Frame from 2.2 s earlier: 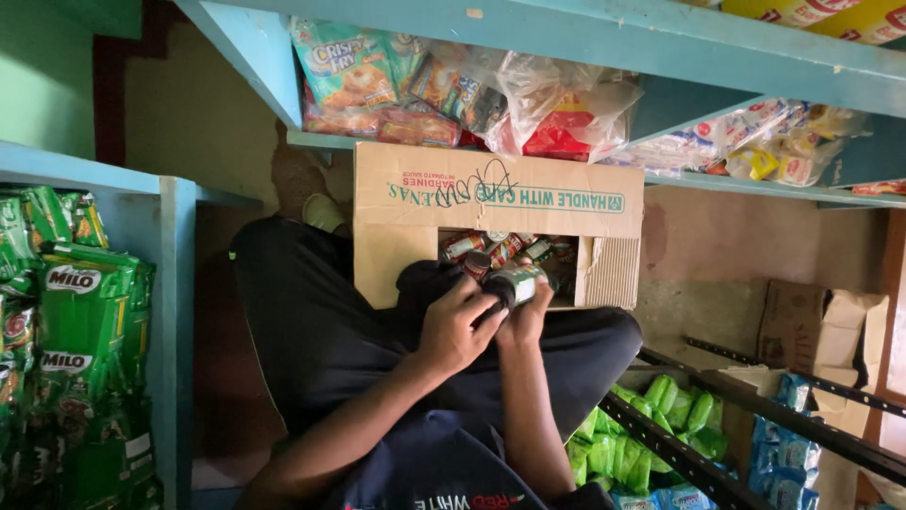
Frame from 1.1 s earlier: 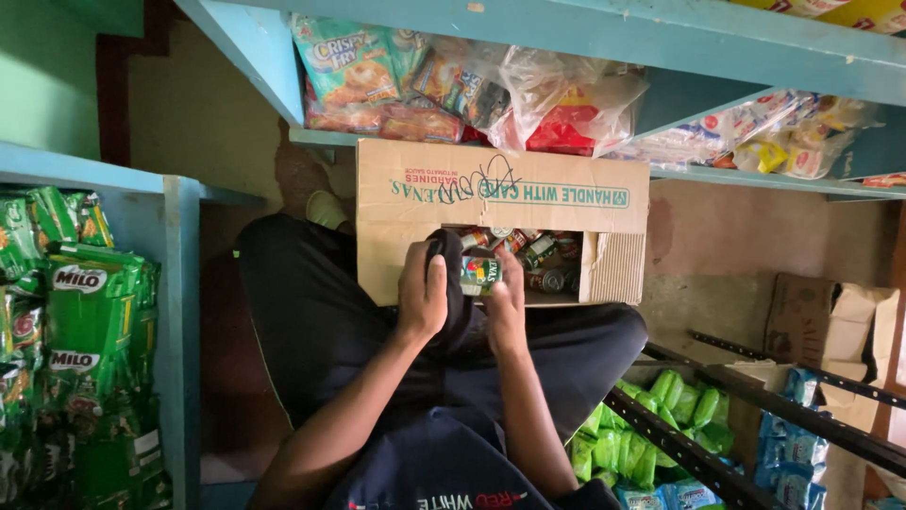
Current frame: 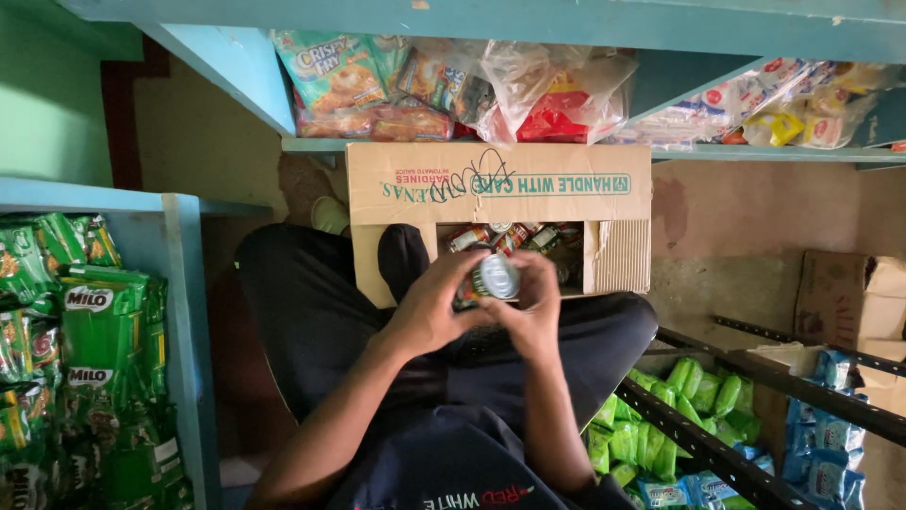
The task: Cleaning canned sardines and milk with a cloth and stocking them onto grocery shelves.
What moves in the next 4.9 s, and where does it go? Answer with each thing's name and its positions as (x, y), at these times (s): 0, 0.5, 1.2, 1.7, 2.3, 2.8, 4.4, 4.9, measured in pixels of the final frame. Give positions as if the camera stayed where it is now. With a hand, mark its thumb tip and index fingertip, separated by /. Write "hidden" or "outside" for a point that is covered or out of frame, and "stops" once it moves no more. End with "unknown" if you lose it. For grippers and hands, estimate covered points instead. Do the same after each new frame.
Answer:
green sardine can: (487, 280) (453, 273) (480, 282) (461, 291) (483, 83) hidden hidden hidden
left hand: (489, 317)/(479, 253) (457, 288)/(450, 238) (468, 282)/(477, 246) (469, 297)/(452, 270) (529, 161)/(530, 92) unknown
right hand: (487, 300)/(520, 251) (487, 308)/(487, 276) (506, 293)/(469, 289) (484, 310)/(472, 290) (460, 277)/(468, 264) (470, 278)/(474, 270) stops

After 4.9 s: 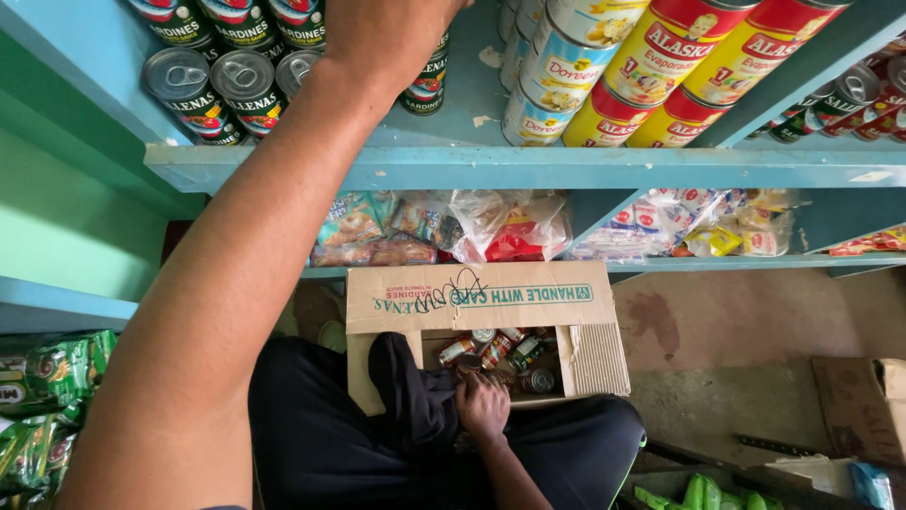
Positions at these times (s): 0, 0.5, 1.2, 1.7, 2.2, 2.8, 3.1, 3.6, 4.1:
black cloth: (413, 392) (413, 392) (411, 398) (454, 363) (424, 390) (404, 386) (378, 413) (388, 402) (385, 391)
right hand: (464, 381)/(463, 367) (466, 378)/(466, 366) (422, 388)/(429, 373) (460, 363)/(449, 352) (477, 341)/(473, 338) (466, 348)/(462, 340) (423, 380)/(414, 359) (427, 394)/(423, 390) (496, 376)/(497, 326)

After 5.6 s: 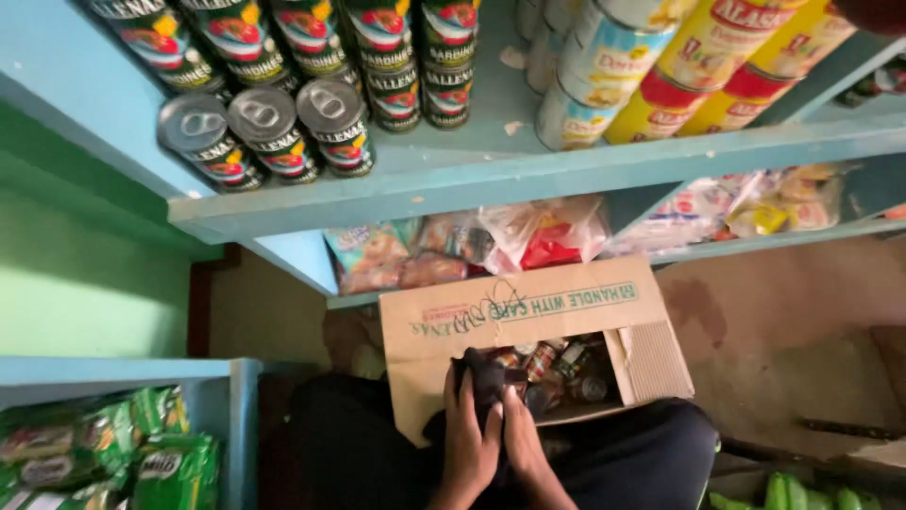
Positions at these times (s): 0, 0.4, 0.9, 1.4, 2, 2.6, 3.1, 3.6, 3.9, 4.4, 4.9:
black cloth: (483, 385) (488, 371) (490, 365) (511, 340) (472, 372) (508, 314) (484, 315) (500, 348) (472, 334) (462, 376) (463, 374)
green sardine can: (511, 382) (509, 398) (509, 406) (535, 357) (550, 356) (525, 363) (508, 373) (536, 360) (515, 372) (539, 346) (543, 344)
left hand: (496, 397)/(464, 362) (496, 379)/(489, 362) (486, 357)/(485, 356) (501, 355)/(493, 326) (435, 325)/(459, 318) (512, 339)/(501, 310) (491, 336)/(484, 313) (502, 369)/(493, 341) (482, 341)/(473, 326) (433, 338)/(439, 317) (436, 341)/(443, 320)
right hand: (517, 378)/(492, 370) (518, 378)/(509, 361) (519, 381)/(512, 369) (548, 342)/(537, 318) (570, 339)/(535, 331) (544, 341)/(521, 328) (521, 364)/(514, 341) (561, 334)/(524, 316) (551, 342)/(518, 329) (505, 374)/(540, 324) (570, 359)/(556, 297)

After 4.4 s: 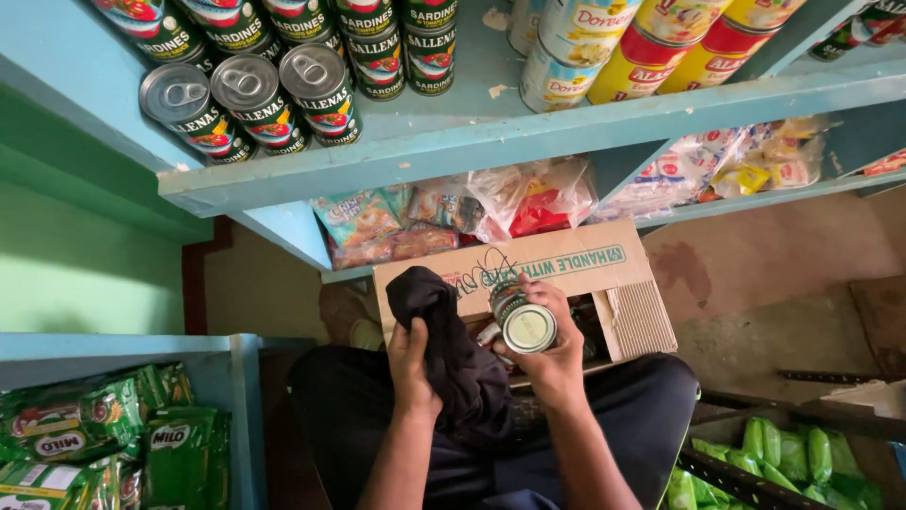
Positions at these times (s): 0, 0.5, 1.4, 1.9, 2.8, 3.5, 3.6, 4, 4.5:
black cloth: (450, 354) (451, 352) (467, 341) (467, 331) (464, 331) (471, 333) (476, 338) (480, 339) (468, 339)
green sardine can: (522, 317) (526, 315) (532, 310) (535, 304) (536, 294) (541, 300) stops
left hand: (418, 318)/(424, 298) (422, 321)/(429, 302) (473, 346)/(458, 310) (472, 338)/(462, 309) (463, 334)/(456, 308) (473, 340)/(465, 314) (477, 343)/(468, 318) (482, 340)/(472, 319) (471, 340)/(445, 316)
right hand: (491, 348)/(523, 296) (552, 326)/(537, 268) (563, 297)/(528, 280) (566, 294)/(531, 276) (569, 283)/(538, 267) (577, 293)/(545, 272) (579, 293)/(547, 273) (570, 292)/(543, 273) (582, 290)/(546, 275)

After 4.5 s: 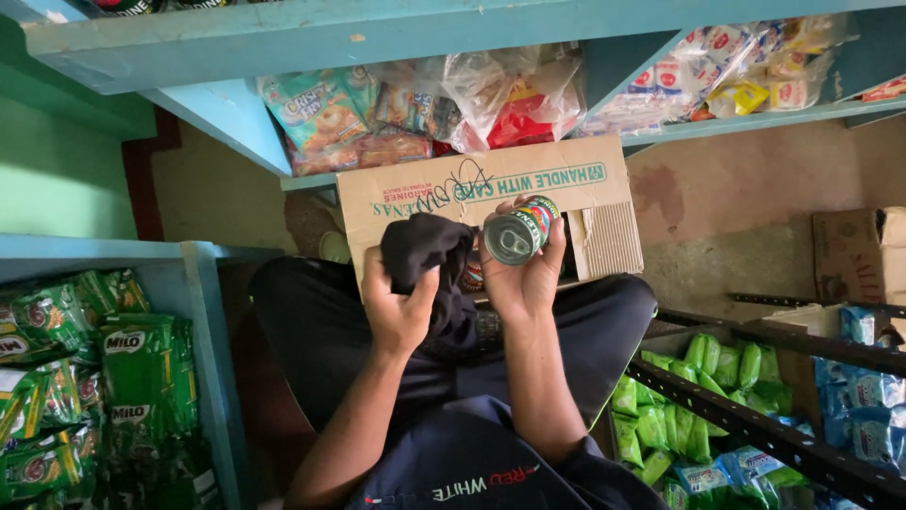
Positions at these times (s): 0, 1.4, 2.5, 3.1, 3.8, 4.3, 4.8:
black cloth: (432, 266) (440, 255) (444, 262) (472, 269) (457, 255) (459, 268) (451, 290)
green sardine can: (520, 231) (502, 236) (545, 236) (514, 238) stops
left hand: (434, 268)/(407, 240) (456, 273)/(458, 252) (444, 274)/(445, 253) (483, 298)/(491, 267) (464, 268)/(459, 250) (457, 281)/(457, 264) (450, 296)/(450, 281)
right hand: (561, 220)/(524, 201) (523, 234)/(502, 210) (584, 220)/(535, 195) (538, 237)/(502, 217) (541, 239)/(516, 210) (539, 242)/(526, 202) (540, 242)/(528, 198)

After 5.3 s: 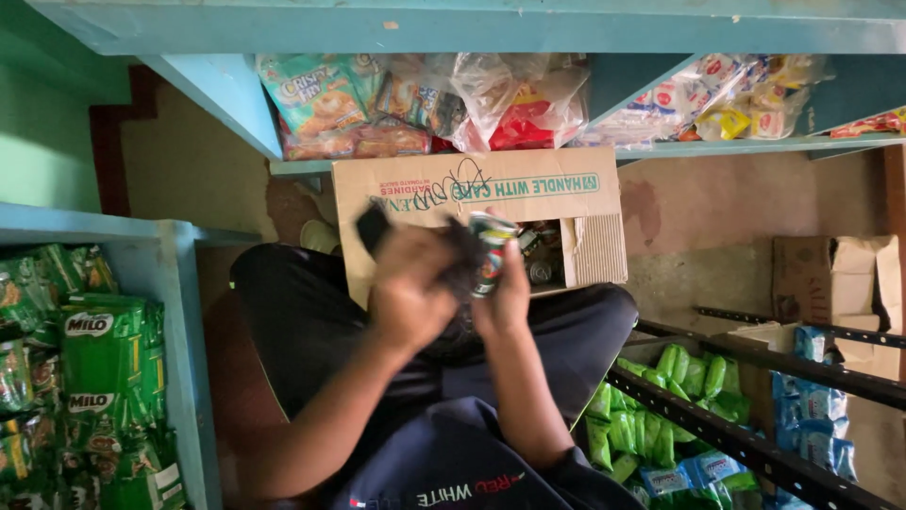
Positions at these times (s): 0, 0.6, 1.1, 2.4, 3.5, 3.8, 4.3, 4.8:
black cloth: (446, 258) (462, 254) (411, 303) (492, 302) (458, 323) (464, 307) (475, 312) (476, 315)
green sardine can: (488, 252) (477, 285) (469, 321) (511, 293) (530, 288) (529, 299) (536, 308) (524, 312)
left hand: (442, 268)/(441, 250) (460, 286)/(469, 265) (405, 310)/(403, 297) (486, 311)/(499, 298) (456, 313)/(452, 297) (467, 308)/(454, 297) (474, 317)/(464, 305) (473, 312)/(460, 301)
right hand: (517, 244)/(489, 215) (500, 258)/(469, 244) (485, 306)/(460, 301) (480, 305)/(506, 269) (510, 311)/(550, 259) (550, 316)/(536, 251) (582, 282)/(530, 255) (566, 289)/(517, 252)

